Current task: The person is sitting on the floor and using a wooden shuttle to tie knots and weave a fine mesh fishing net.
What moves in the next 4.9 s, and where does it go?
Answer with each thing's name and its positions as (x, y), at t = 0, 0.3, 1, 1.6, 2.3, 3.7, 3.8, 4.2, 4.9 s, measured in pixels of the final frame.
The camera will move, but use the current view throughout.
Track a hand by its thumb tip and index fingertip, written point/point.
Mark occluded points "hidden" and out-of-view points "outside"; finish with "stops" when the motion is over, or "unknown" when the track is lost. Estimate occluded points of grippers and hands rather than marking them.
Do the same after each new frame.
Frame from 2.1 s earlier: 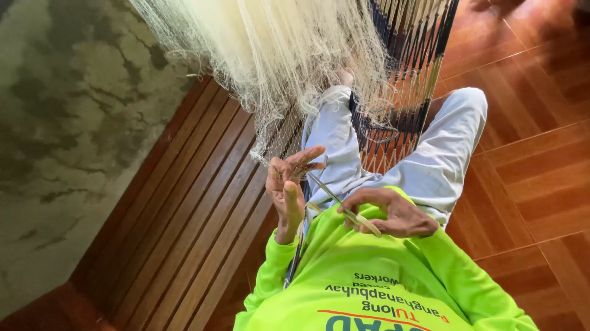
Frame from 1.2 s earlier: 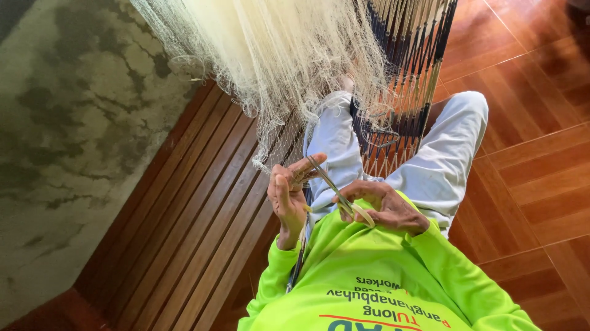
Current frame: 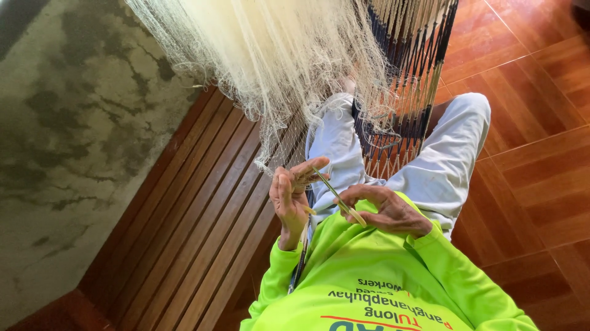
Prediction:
white fine mesh fishing net: (272, 55) (272, 55) (277, 56) (281, 67) (275, 60) (275, 80) (277, 81) (280, 86) (290, 80)
scissors with pale yellow handles: (341, 200) (348, 189) (347, 185) (339, 188) stops
thin wooden netting shuttle: (308, 211) (299, 209) (291, 210) (343, 191) (371, 158) (420, 147) (423, 146) (421, 145) (436, 142)
left hand: (276, 177)/(295, 186) (261, 173)/(282, 179) (246, 176)/(265, 182) (280, 174)/(279, 181) (248, 170)/(252, 156) (226, 186)/(211, 170) (232, 187)/(218, 170) (238, 187)/(227, 169) (213, 189)/(218, 183)
right hand: (350, 219)/(337, 201) (359, 202)/(352, 185) (346, 187)/(339, 176) (338, 199)/(323, 199) (365, 153)/(356, 156) (416, 139)/(409, 137) (420, 136)/(411, 137) (416, 139)/(409, 138) (431, 134)/(424, 136)

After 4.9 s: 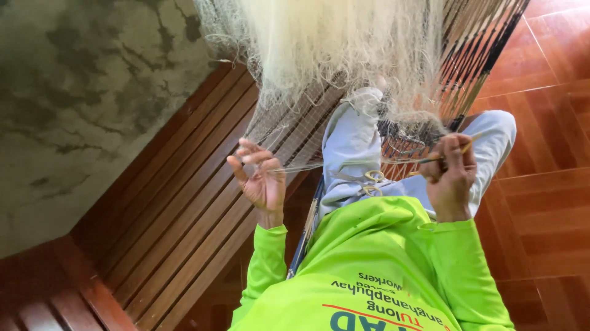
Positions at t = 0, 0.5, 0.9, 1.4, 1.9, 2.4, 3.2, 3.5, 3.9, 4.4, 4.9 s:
white fine mesh fishing net: (327, 60) (332, 43) (315, 31) (324, 47) (329, 44) (313, 59) (311, 76) (319, 69) (325, 64) (327, 56) (324, 49)
thin wooden netting shuttle: (461, 149) (480, 140) (498, 132) (524, 121) (377, 146) (401, 162) (433, 156) (439, 152) (443, 153) (445, 154) (491, 159)
left hand: (226, 160)/(233, 155) (288, 144)/(291, 139) (275, 143)/(280, 128) (270, 147)/(276, 129) (291, 155)/(298, 136) (248, 152)/(257, 143) (213, 162)/(205, 139) (218, 159)/(212, 137) (222, 159)/(217, 137) (217, 159)/(232, 148) (207, 175)/(239, 165)
right hand: (458, 140)/(450, 140) outside (511, 54)/(513, 34) (523, 116)/(506, 130) (366, 148)/(350, 138) (394, 153)/(384, 148) (431, 143)/(421, 136) (433, 143)/(425, 136) (438, 142)/(431, 137) (440, 141)/(431, 135) (490, 146)/(478, 137)

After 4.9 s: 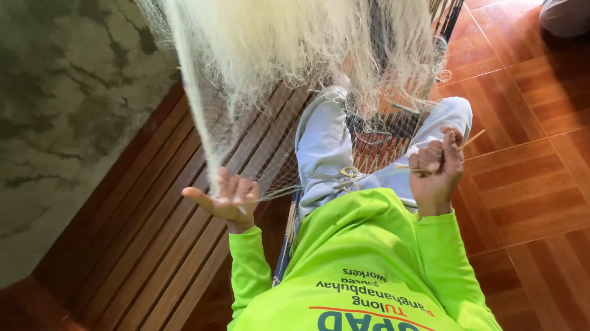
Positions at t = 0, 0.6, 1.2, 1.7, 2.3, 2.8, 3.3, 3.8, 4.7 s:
white fine mesh fishing net: (290, 55) (293, 57) (297, 61) (287, 58) (286, 57) (292, 59) (276, 60) (277, 60) (291, 61)
thin wooden netting shuttle: (460, 147) (470, 144) (479, 140) (383, 152) (347, 154) (397, 146) (403, 150) (394, 155) (392, 157)
left hand: (184, 191)/(217, 178) (178, 156)/(194, 159) (237, 154)/(246, 156) (273, 159)/(268, 162) (240, 164)/(258, 146) (206, 170)/(220, 155) (137, 177)/(148, 161) (208, 170)/(219, 155) (201, 170)/(232, 153)
right hand: (457, 135)/(446, 128) (468, 129)/(463, 124) (476, 126)/(472, 123) (381, 154)/(364, 157) (340, 151)/(332, 154) (393, 133)/(388, 137) (390, 146)/(387, 148) (379, 151)/(376, 155) (379, 154)/(375, 159)

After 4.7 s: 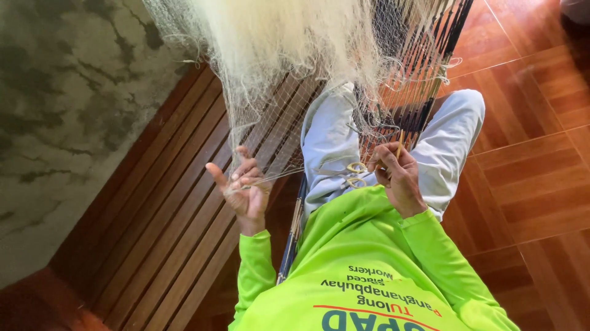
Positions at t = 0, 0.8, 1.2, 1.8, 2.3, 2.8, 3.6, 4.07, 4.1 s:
white fine mesh fishing net: (295, 53) (301, 48) (294, 45) (303, 37) (297, 45) (308, 52) (304, 50) (297, 46) (297, 46)
thin wooden netting shuttle: (398, 152) (393, 152) (392, 99) hidden hidden (459, 138) (368, 138) (368, 146) (367, 146)
left hand: (205, 165)/(235, 147) (239, 161)/(248, 156) (238, 164)/(246, 158) (310, 135)/(312, 126) (309, 147)/(312, 142) (295, 151)/(296, 144) (266, 153)/(268, 145) (250, 155)/(255, 149) (250, 155)/(254, 149)
right hand: (385, 148)/(381, 154) (391, 121)/(385, 128) (405, 68)/(398, 65) (586, 0)/(573, 4) (501, 35)/(484, 44) (451, 128)/(443, 142) (358, 130)/(347, 131) (359, 138)/(346, 138) (358, 138)/(345, 138)

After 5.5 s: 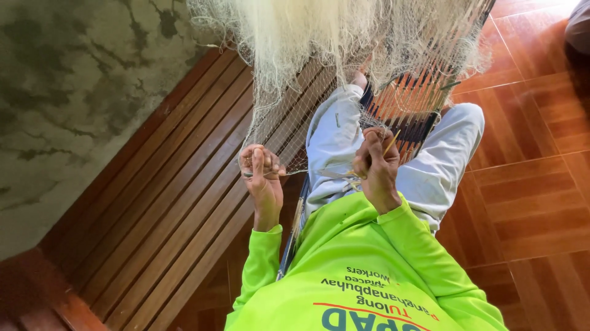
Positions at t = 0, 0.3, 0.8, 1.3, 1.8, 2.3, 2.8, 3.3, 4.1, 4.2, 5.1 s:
white fine mesh fishing net: (323, 48) (328, 42) (326, 34) (320, 42) (320, 39) (323, 35) (323, 25) (325, 42) (322, 34) (322, 31) (316, 30)
thin wooden netting shuttle: (388, 147) (388, 147) (391, 146) (381, 149) (378, 151) (379, 154) (380, 152) (378, 155) (372, 155) (371, 154) (345, 143)
left hand: (254, 150)/(258, 147) (247, 147)/(252, 143) (284, 146)/(286, 143) (266, 140)/(272, 148) (261, 143)/(266, 149) (261, 144)/(266, 150) (260, 146)/(268, 146) (273, 149)/(273, 156) (270, 145)/(275, 156) (269, 145)/(276, 155) (290, 156)/(299, 162)
right hand: (374, 136)/(368, 132) (375, 136)/(370, 131) (377, 135)/(372, 132) (366, 139)/(362, 136) (363, 141)/(358, 139) (368, 143)/(362, 140) (368, 144)/(362, 140) (367, 146)/(362, 142) (360, 146)/(354, 142) (359, 145)/(354, 142) (357, 127)/(314, 146)

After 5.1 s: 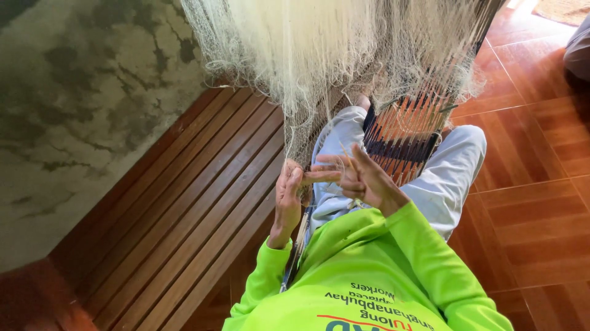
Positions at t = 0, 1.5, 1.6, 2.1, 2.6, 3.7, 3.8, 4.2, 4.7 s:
thin wooden netting shuttle: (348, 158) (394, 153) (396, 153) (394, 153) (390, 153) (349, 151) (341, 155) (330, 150) (325, 158)
left hand: (296, 170)/(304, 176) (312, 163)/(320, 158) (303, 157)/(307, 153) (308, 165)/(311, 162) (288, 164)/(295, 164) (289, 166)/(303, 167) (299, 165)/(331, 163) (289, 168)/(304, 170) (297, 167)/(307, 168)
right hand: (359, 143)/(319, 161) (377, 144)/(369, 140) (380, 144)/(373, 141) (380, 143)/(372, 140) (374, 145)/(367, 141) (365, 156)/(348, 135) (360, 154)/(347, 140) (355, 144)/(343, 141) (348, 150)/(341, 148)

